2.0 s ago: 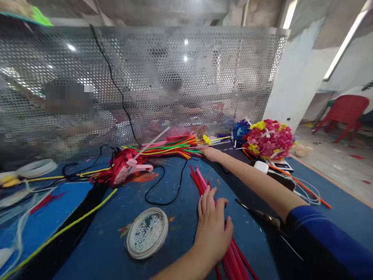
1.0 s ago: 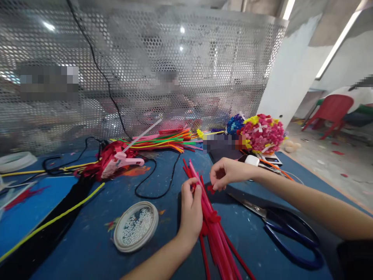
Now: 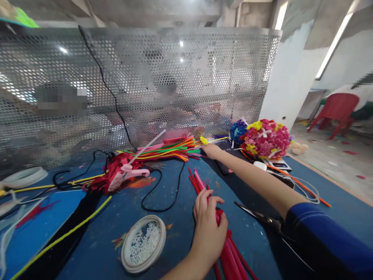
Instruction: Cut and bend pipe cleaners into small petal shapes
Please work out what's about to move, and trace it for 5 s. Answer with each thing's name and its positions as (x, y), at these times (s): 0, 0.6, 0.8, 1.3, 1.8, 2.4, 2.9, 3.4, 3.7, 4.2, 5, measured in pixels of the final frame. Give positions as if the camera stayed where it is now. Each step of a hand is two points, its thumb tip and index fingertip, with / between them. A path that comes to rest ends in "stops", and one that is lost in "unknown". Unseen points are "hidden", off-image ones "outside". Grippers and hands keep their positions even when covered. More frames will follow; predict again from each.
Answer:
left hand: (219, 218)/(225, 206) (219, 217)/(225, 207) (218, 217)/(225, 207) (220, 215)/(226, 207) (220, 215)/(227, 208) (219, 218)/(227, 210) (219, 219)/(227, 211) (220, 219)/(228, 212) (220, 220)/(228, 212) (220, 222)/(228, 213) (211, 207)/(217, 197)
right hand: (203, 156)/(203, 151) (200, 158)/(199, 154) (202, 165)/(201, 160) (208, 162)/(207, 162) (263, 114)/(254, 113) (219, 145)/(219, 142) (217, 149)/(216, 145) (264, 108)/(258, 106) (220, 142)/(217, 143) (192, 161)/(193, 156) (264, 238)/(256, 236)

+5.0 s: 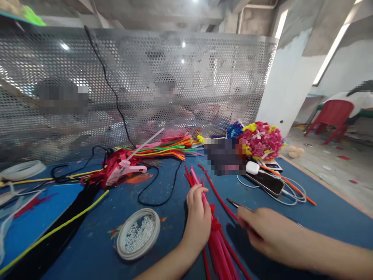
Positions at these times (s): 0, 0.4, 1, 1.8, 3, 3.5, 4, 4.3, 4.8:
red pipe cleaner: (220, 200) (230, 228) (226, 225) (221, 222) stops
few red pipe cleaners: hidden hidden hidden hidden (183, 154) (223, 158) (236, 239) (235, 229) (235, 229)
light pink pipe cleaner: (196, 180) (196, 180) (196, 180) (196, 180) (196, 180) (196, 180) (196, 180) (196, 180) (202, 191)
left hand: (204, 202)/(209, 193) (217, 205)/(220, 194) (216, 226)/(221, 220) (202, 196)/(206, 188) unknown
right hand: (251, 231)/(243, 230) (257, 262)/(254, 265) (199, 167)/(195, 168) (178, 154)/(178, 150) (195, 154)/(194, 157) (251, 158)/(247, 162) outside (219, 205)/(215, 206) (206, 192)/(210, 195)

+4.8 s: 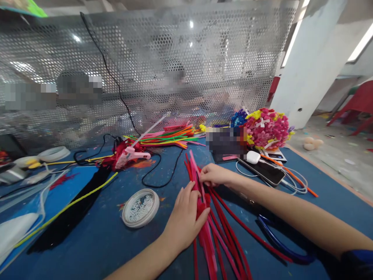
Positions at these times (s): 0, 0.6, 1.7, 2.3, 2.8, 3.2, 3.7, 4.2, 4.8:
light pink pipe cleaner: (198, 177) (229, 150) (221, 136) (181, 126) (166, 131) hidden hidden hidden hidden
left hand: (205, 208)/(202, 199) (203, 204)/(200, 193) (203, 209)/(201, 194) (199, 213)/(199, 199) (199, 214)/(199, 200) (199, 212)/(200, 200) (199, 213)/(200, 200) (199, 213)/(200, 200) (180, 146)/(180, 142)
right hand: (200, 178)/(204, 181) (226, 130)/(229, 132) (218, 133)/(221, 137) (168, 131)/(168, 132) (169, 139)/(168, 138) (181, 145)/(181, 146) (179, 146)/(179, 147) (178, 147)/(180, 146) (179, 142)/(180, 140)

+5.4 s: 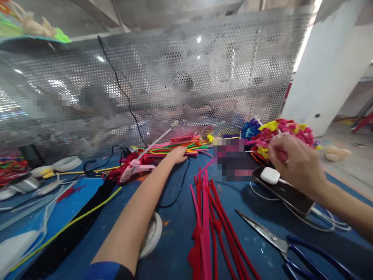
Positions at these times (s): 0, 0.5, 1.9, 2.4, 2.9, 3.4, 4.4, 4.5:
magenta pipe cleaner: (233, 149) (216, 202) stops
magenta pipe cleaner: hidden hidden hidden (191, 148) (195, 137) (162, 98) (220, 209) (220, 209)
right hand: (263, 154)/(265, 155) (211, 180)/(213, 181) (194, 150)/(196, 147) (195, 149)/(197, 148) (205, 126)/(212, 125) (243, 86)/(253, 92) (193, 156)/(192, 153) (192, 155)/(192, 153)

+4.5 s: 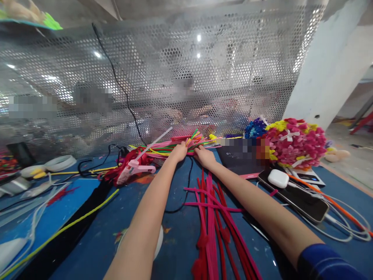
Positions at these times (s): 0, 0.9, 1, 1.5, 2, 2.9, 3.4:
pair of magenta pipe cleaners: hidden hidden hidden (197, 140) (217, 95) (211, 216) (211, 216)
right hand: (194, 156)/(195, 154) (191, 156)/(190, 154) (191, 155)/(190, 156) (206, 133)/(204, 137) (258, 95)/(254, 100) (193, 156)/(193, 152) (199, 152)/(189, 148)

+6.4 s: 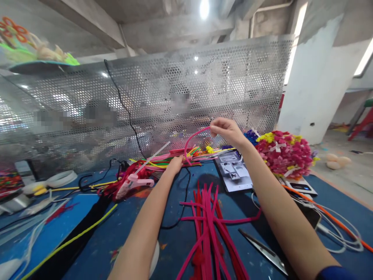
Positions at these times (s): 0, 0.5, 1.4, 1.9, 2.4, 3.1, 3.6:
magenta pipe cleaner: (192, 137) (224, 225) (228, 236) stops
right hand: (210, 128)/(211, 130) (200, 179)/(200, 176) (223, 168)/(230, 163) (225, 164)/(232, 157) (222, 167)/(227, 162) (201, 162)/(202, 162) (189, 165)/(190, 160)

